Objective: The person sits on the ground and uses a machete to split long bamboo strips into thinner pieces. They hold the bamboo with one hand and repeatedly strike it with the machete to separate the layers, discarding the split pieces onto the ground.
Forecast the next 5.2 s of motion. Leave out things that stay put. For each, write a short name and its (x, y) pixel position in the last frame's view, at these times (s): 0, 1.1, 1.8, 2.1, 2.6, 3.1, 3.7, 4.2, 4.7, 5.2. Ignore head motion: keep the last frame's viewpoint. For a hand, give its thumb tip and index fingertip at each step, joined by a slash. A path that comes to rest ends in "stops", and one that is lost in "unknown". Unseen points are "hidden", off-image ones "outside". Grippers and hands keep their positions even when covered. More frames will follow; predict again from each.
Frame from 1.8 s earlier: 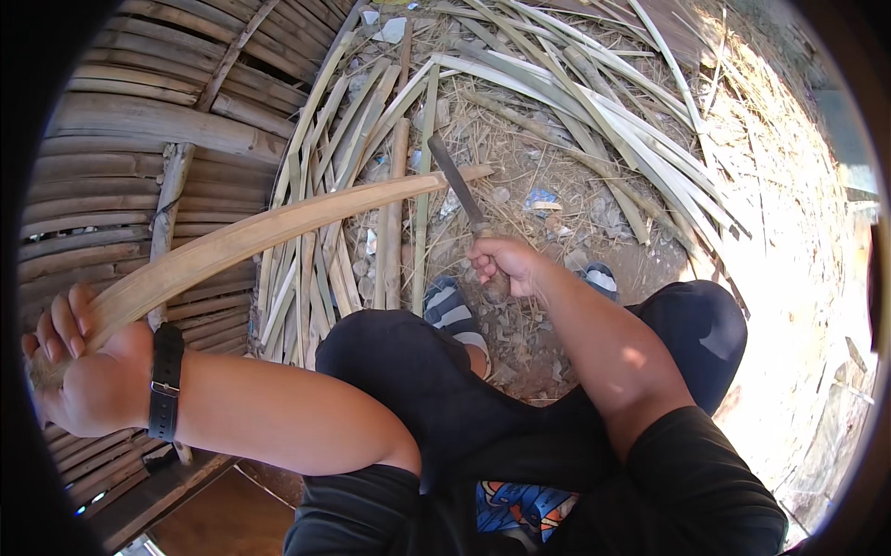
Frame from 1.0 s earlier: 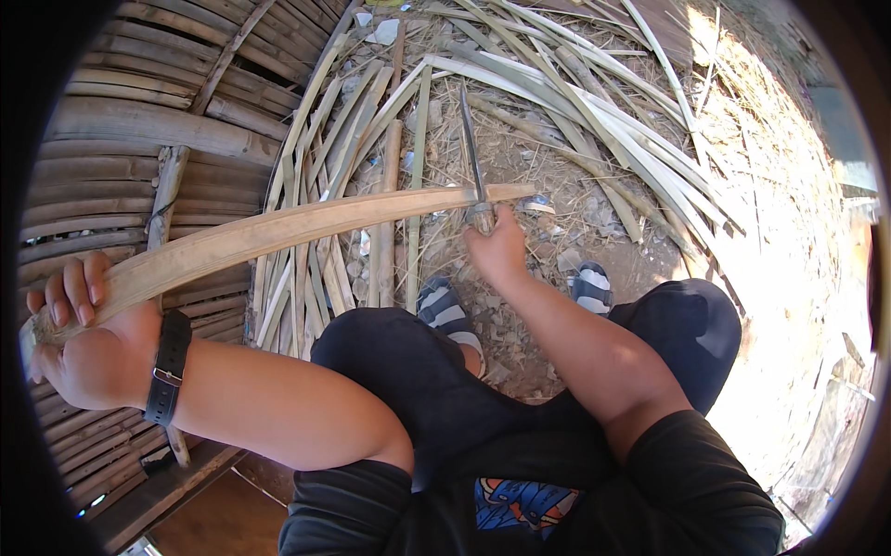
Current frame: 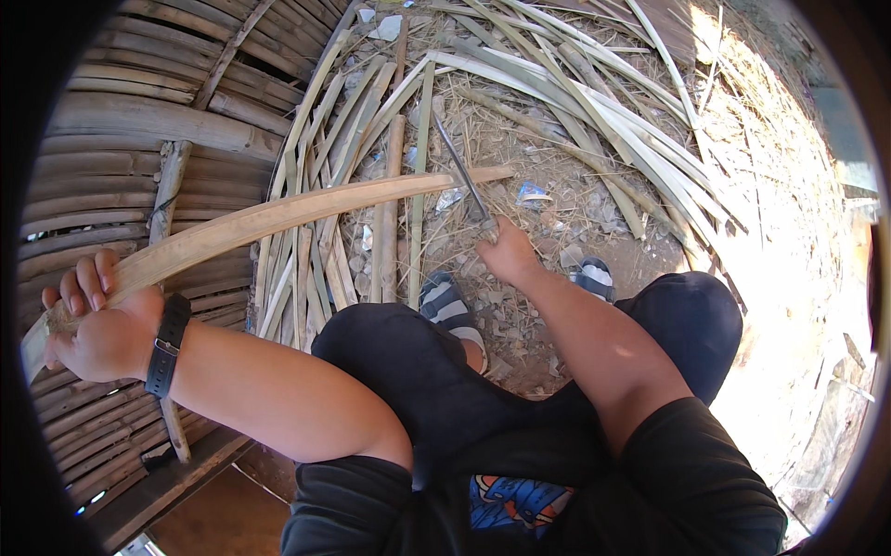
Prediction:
machete: (466, 181) (428, 172) (494, 192) (418, 178) (397, 190) (395, 182) (562, 87) (833, 128) (825, 121) (735, 126)
tan bamboo strip: (276, 215) (273, 220) (274, 218) (274, 217) (274, 217) (272, 219) (278, 220) outside (604, 4) (604, 4)
right hand: (477, 242)/(487, 224) (446, 250)/(459, 229) (488, 244)/(503, 229) (445, 254)/(456, 230) (442, 266)/(453, 239) (438, 263)/(451, 239) (522, 138)/(530, 136) (786, 123)/(787, 123) (791, 117)/(789, 124) (726, 121)/(728, 130)

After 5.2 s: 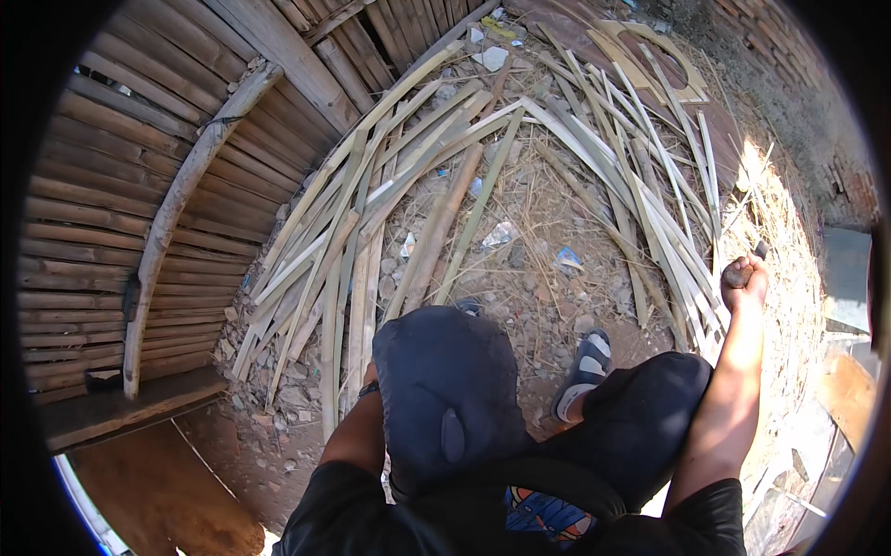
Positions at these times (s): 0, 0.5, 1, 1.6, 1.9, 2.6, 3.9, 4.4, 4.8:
machete: (756, 257) (762, 253) (758, 254) (755, 249) (751, 243) (721, 187) (599, 135) (611, 131) (559, 154)
pale bamboo strip with a node: (333, 285) (333, 285) (333, 285) (336, 282) (301, 278) (379, 211) (407, 92) (425, 151) (418, 153)
reddish-brown bamboo strip: (440, 236) (424, 243) (403, 246) stops
left hand: (405, 366)/(395, 358) (375, 362)/(363, 351) (342, 362)/(325, 355) (340, 357)/(322, 357) (290, 353)/(273, 356) (299, 278)/(283, 295) unknown
right hand: (749, 252)/(749, 259) (749, 248)/(750, 255) (748, 251)/(747, 258) (746, 246)/(746, 254) (740, 244)/(740, 248) (705, 219)/(701, 218) (594, 226)/(597, 191) (603, 219)/(605, 195) (566, 271)/(581, 226)

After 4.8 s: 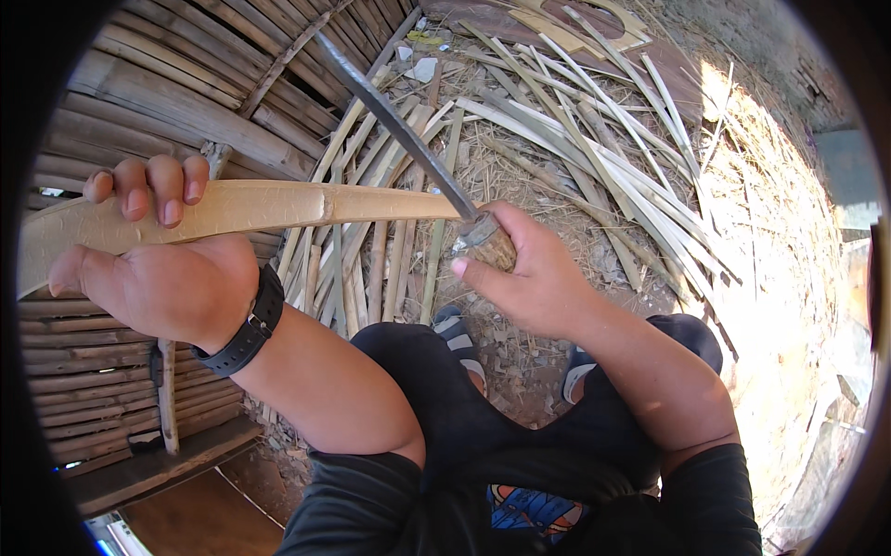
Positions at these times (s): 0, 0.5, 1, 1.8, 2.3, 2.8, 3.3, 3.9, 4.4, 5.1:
machete: (425, 158) (393, 205) (393, 214) (479, 225) (460, 224) (434, 229) (357, 249) (370, 239) (385, 226) (437, 235)
pale bamboo strip with a node: (313, 203) (309, 209) (290, 220) (288, 217) (288, 218) stops
left hand: (56, 302)/(102, 190) (55, 276)/(100, 198) (75, 272)/(112, 217) (73, 267)/(114, 211) (74, 259)/(114, 207) (79, 274)/(117, 214) stops
right hand: (461, 263)/(474, 215) (437, 289)/(446, 259) (433, 293)/(443, 269) (480, 288)/(493, 269) (473, 292)/(485, 273) (456, 297)/(467, 270) (422, 305)/(427, 276) (434, 300)/(443, 276) (424, 302)/(434, 272) (464, 296)/(479, 279)

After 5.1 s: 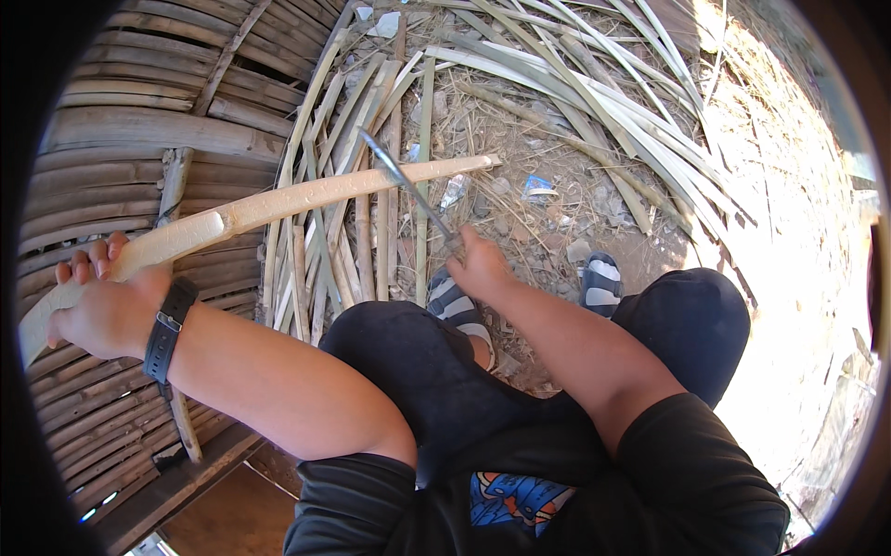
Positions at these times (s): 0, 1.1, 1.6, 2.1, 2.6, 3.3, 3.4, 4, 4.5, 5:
machete: (416, 196) (491, 147) (514, 56) (376, 169) (299, 202) (344, 168) (381, 170) (418, 165) (420, 162) (437, 168)
pale bamboo strip with a node: (241, 214) (225, 242) (220, 238) (220, 205) (242, 189) (264, 198) stops
right hand: (454, 258)/(470, 238) (488, 211)/(502, 198) (546, 157)/(553, 129) (406, 268)/(412, 236) (368, 280)/(368, 242) (397, 261)/(404, 227) (408, 261)/(420, 232) (438, 247)/(450, 226) (441, 244)/(449, 220) (445, 243)/(457, 227)

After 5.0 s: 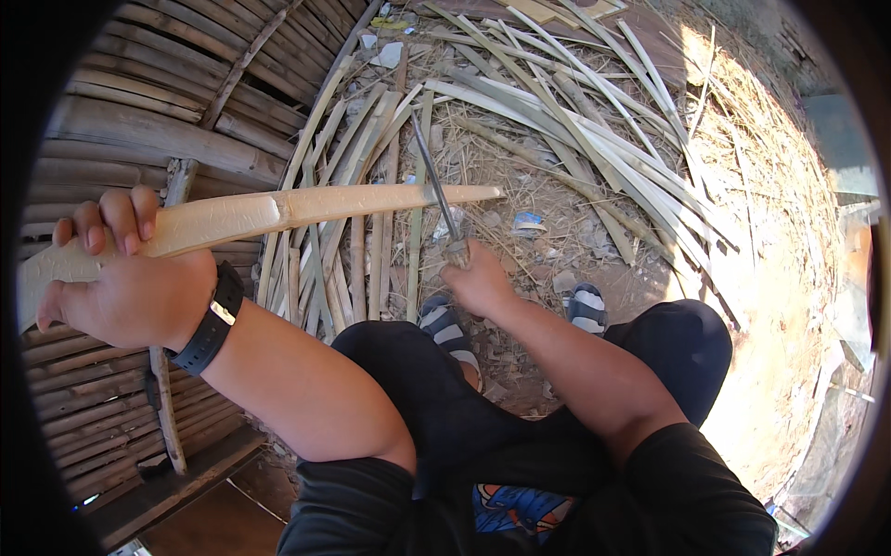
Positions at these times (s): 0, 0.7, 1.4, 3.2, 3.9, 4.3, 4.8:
machete: (440, 197) (360, 211) (393, 206) (439, 208) (432, 213) (477, 232) (490, 227)
pale bamboo strip with a node: (283, 210) (266, 251) (263, 252) (256, 245) (263, 240) (262, 254) (248, 241)
right hand: (444, 270)/(455, 255) (425, 281)/(412, 264) (449, 274)/(443, 261) (458, 270)/(467, 256) (449, 281)/(461, 260) (482, 280)/(496, 268) (497, 274)/(508, 266)

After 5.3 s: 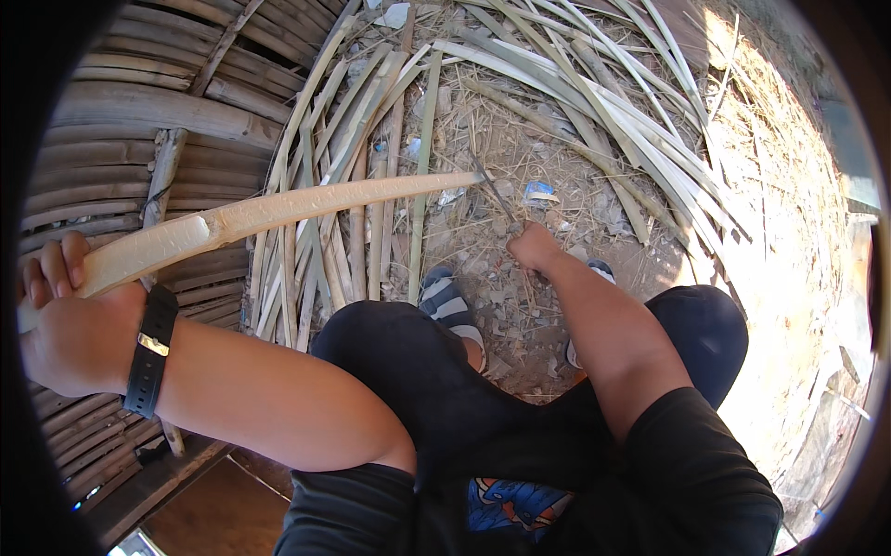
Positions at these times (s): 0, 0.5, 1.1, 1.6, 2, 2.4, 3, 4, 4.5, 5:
machete: (500, 199) (507, 205) (511, 211) (473, 197) (466, 186) (505, 208) (515, 211) (499, 192) (510, 207) (462, 187)
left hand: (77, 280)/(63, 278) (75, 279)/(62, 277) (77, 280)/(75, 298) (83, 276)/(71, 293) (85, 266)/(70, 274) (91, 244)/(89, 243) (104, 271)/(74, 281) (94, 274)/(73, 290) (92, 264)/(67, 260) (110, 274)/(74, 274)
right hand: (506, 244)/(516, 235) (508, 250)/(521, 239) (506, 257)/(518, 243) (496, 254)/(508, 240) (481, 248)/(494, 232) (517, 260)/(530, 253) (519, 259)/(532, 248) (501, 240)/(520, 230) (518, 255)/(533, 245) (494, 243)/(505, 225)

